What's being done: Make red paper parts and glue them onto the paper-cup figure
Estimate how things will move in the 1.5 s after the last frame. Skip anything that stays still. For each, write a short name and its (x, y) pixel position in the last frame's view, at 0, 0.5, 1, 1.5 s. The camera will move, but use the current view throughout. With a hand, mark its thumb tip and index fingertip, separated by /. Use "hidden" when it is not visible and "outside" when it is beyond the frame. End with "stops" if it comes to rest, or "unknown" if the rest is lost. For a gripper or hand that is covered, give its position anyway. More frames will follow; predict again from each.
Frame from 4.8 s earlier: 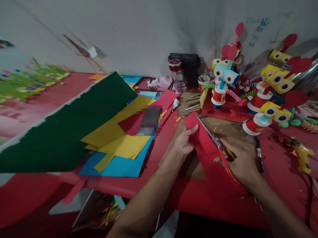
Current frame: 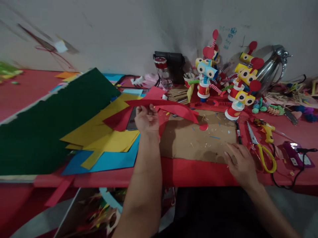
red paper strip: hidden (199, 129) (191, 136) (188, 145)
right hand: (227, 153)/(224, 143) (186, 152)/(198, 118) (220, 143)/(208, 135) (218, 144)/(208, 143)

